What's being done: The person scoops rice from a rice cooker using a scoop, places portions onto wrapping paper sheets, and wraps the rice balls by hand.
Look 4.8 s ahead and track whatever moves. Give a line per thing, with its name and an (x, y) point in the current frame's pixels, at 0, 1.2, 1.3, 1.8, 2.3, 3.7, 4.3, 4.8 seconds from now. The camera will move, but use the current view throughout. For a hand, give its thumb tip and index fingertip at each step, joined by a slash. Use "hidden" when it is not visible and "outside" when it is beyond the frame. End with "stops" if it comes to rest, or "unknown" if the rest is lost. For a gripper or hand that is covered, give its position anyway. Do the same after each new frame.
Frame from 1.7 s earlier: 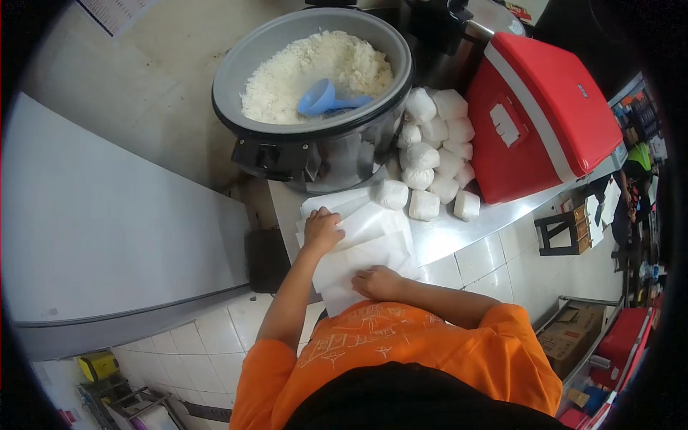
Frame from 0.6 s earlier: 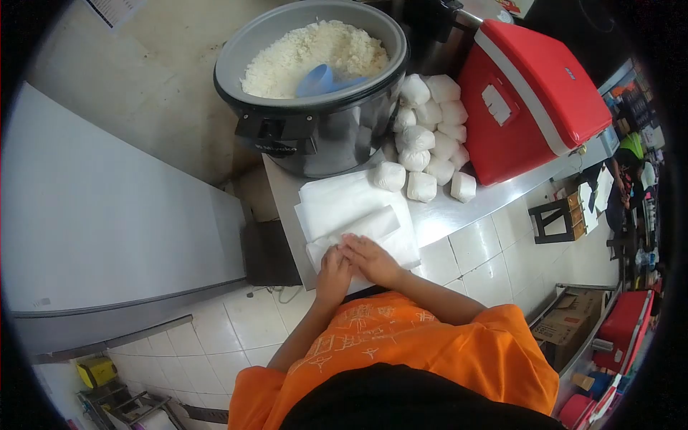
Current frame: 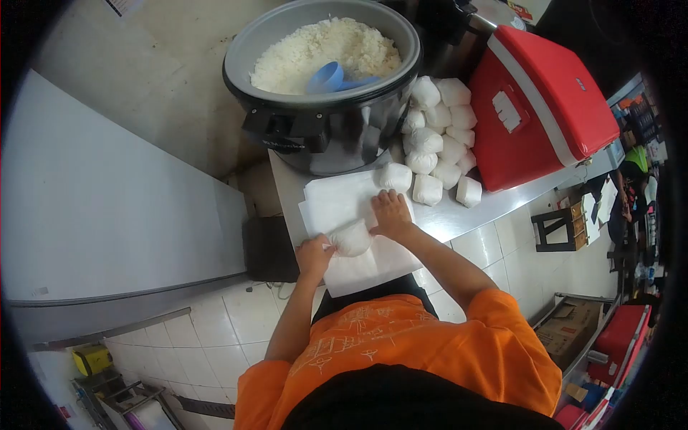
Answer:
blue plastic rice scoop: (329, 80) (329, 80) (329, 80) (329, 80) (320, 83) (366, 59) (349, 105) (341, 92)
white paper rice wrap: (350, 239) (372, 215) (390, 197) hidden hidden hidden hidden hidden
left hand: (330, 247)/(327, 243) (365, 220)/(358, 209) (373, 223)/(365, 204) (384, 203)/(376, 174) (328, 183)/(321, 173) (255, 109)/(255, 102) (252, 107)/(255, 96) (252, 120)/(241, 111)
right hand: (374, 231)/(376, 212) (377, 211)/(381, 202) (391, 193)/(395, 184) (436, 96)/(444, 90) (351, 79)/(352, 76) (382, 40)/(381, 34) (362, 67)/(369, 58) (367, 61)/(375, 69)

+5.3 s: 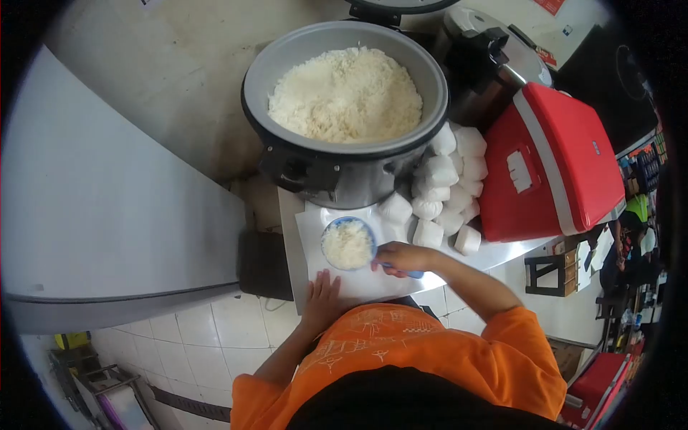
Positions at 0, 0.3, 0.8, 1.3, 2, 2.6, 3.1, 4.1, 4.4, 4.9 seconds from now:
blue plastic rice scoop: (351, 244) (354, 250) (347, 252) (350, 85) (339, 99) stops
white paper rice wrap: (355, 273) (355, 273) (355, 273) (356, 268) (351, 280) (351, 273) (342, 277) (342, 278) (342, 279) (349, 274)
left hand: (342, 300)/(336, 279) (336, 310)/(338, 291) (330, 307)/(334, 291) (336, 295)/(342, 288) (311, 294)/(313, 290) (334, 240)/(333, 229) (338, 291)/(343, 283) (321, 281)/(318, 277) (326, 278)/(323, 274) (346, 278)/(338, 269)
right hand: (376, 258)/(380, 270) (371, 258)/(383, 254) (349, 272)/(365, 255) (379, 161)/(397, 132) (383, 278)/(388, 277) (352, 300)/(348, 281) (350, 296)/(351, 275) (365, 270)/(374, 254) (358, 275)/(357, 266) (354, 299)/(364, 268)

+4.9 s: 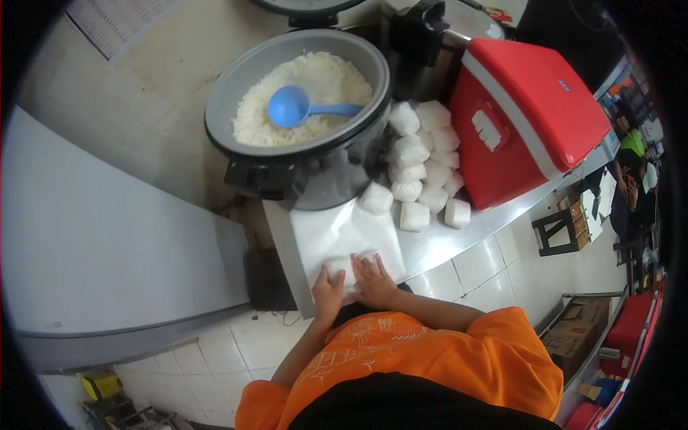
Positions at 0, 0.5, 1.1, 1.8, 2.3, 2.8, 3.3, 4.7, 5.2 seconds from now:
blue plastic rice scoop: (294, 107) (294, 107) (294, 107) (291, 83) (291, 115) (291, 114) (278, 123) (494, 373) (493, 362)
white paper rice wrap: (341, 270) (370, 214) (407, 133) stops
left hand: (339, 273)/(330, 267) (375, 221)/(351, 190) (241, 195)/(230, 178) (241, 176)/(238, 157) (238, 172)/(239, 156) (239, 173)/(241, 158) (237, 169)/(241, 156) (335, 254)/(336, 246) unknown
right hand: (352, 294)/(356, 261) (382, 215)/(378, 192) (406, 95)/(408, 80) (316, 66)/(314, 62) (322, 107)/(327, 100) (324, 101)/(332, 96) (306, 111)/(316, 105) (478, 373)/(472, 373) unknown

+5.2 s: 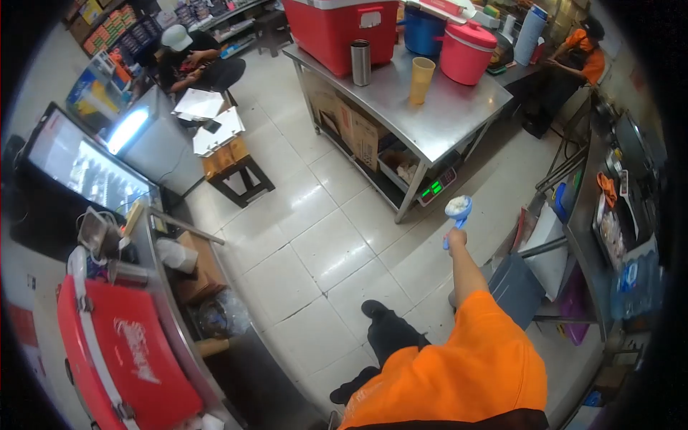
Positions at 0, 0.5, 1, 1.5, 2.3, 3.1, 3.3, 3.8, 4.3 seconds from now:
blue plastic rice scoop: (374, 308) (366, 305) (359, 303) outside outside outside outside outside outside

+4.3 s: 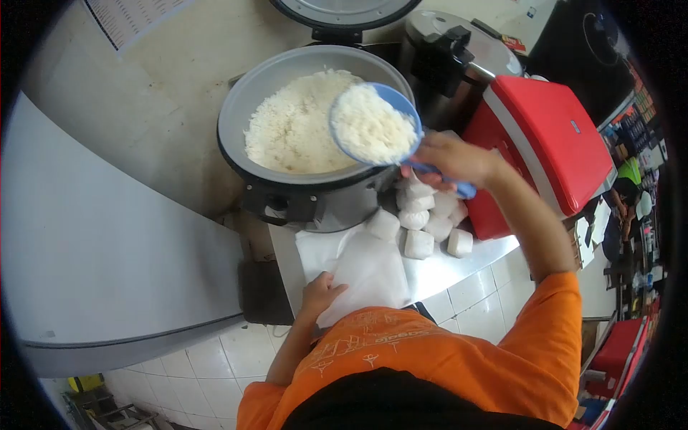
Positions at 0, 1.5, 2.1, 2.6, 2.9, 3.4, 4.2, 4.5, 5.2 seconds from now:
blue plastic rice scoop: (376, 126) (351, 269) (311, 97) (312, 126) stops
white paper rice wrap: (363, 276) (356, 278) (355, 275) (352, 292) (354, 293) (358, 287) (354, 294) (353, 296) (353, 300)
left hand: (344, 289)/(332, 283) (357, 323)/(358, 312) (358, 318)/(361, 312) (348, 338)/(346, 333) (320, 300)/(317, 302) (340, 271)/(338, 263) (347, 322)/(350, 306) (335, 319)/(334, 312) (335, 310)/(334, 304)
right hand: (409, 154)/(410, 177) (363, 287)/(373, 268) (333, 158)/(342, 138) (396, 307)/(398, 303) (392, 278)/(397, 279) (366, 323)/(354, 306) (369, 319)/(354, 306) (381, 299)/(379, 294) (372, 307)/(367, 290)

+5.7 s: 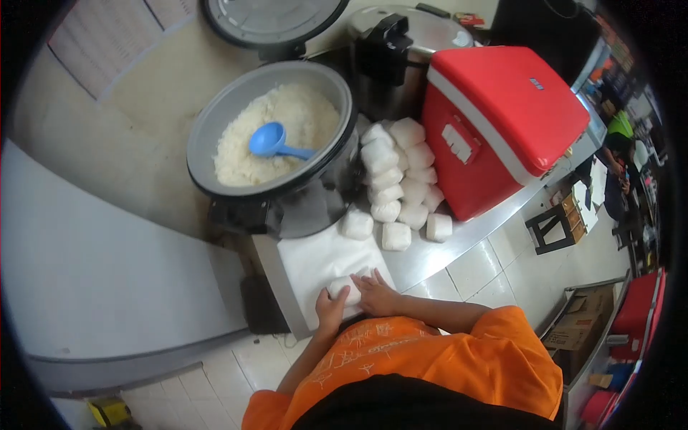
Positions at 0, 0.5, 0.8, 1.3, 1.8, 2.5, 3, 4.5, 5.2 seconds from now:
blue plastic rice scoop: (270, 140) (270, 140) (270, 140) (270, 140) (264, 109) (281, 171) (256, 169) (338, 271) (329, 275)
white paper rice wrap: (344, 290) (344, 252) (392, 123) hidden hidden hidden hidden (397, 131) (397, 131)
left hand: (346, 287)/(337, 288) (328, 275)/(310, 228) (261, 274)/(252, 236) (197, 215)/(197, 194) (205, 215)/(207, 195) unknown
right hand: (361, 307)/(353, 281) (344, 272)/(340, 240) (387, 120)/(408, 106) (319, 88)/(321, 80) (282, 95)/(285, 88) (298, 166)/(317, 156) (276, 153)/(287, 140) (356, 269)/(365, 267) (338, 287)/(350, 272)

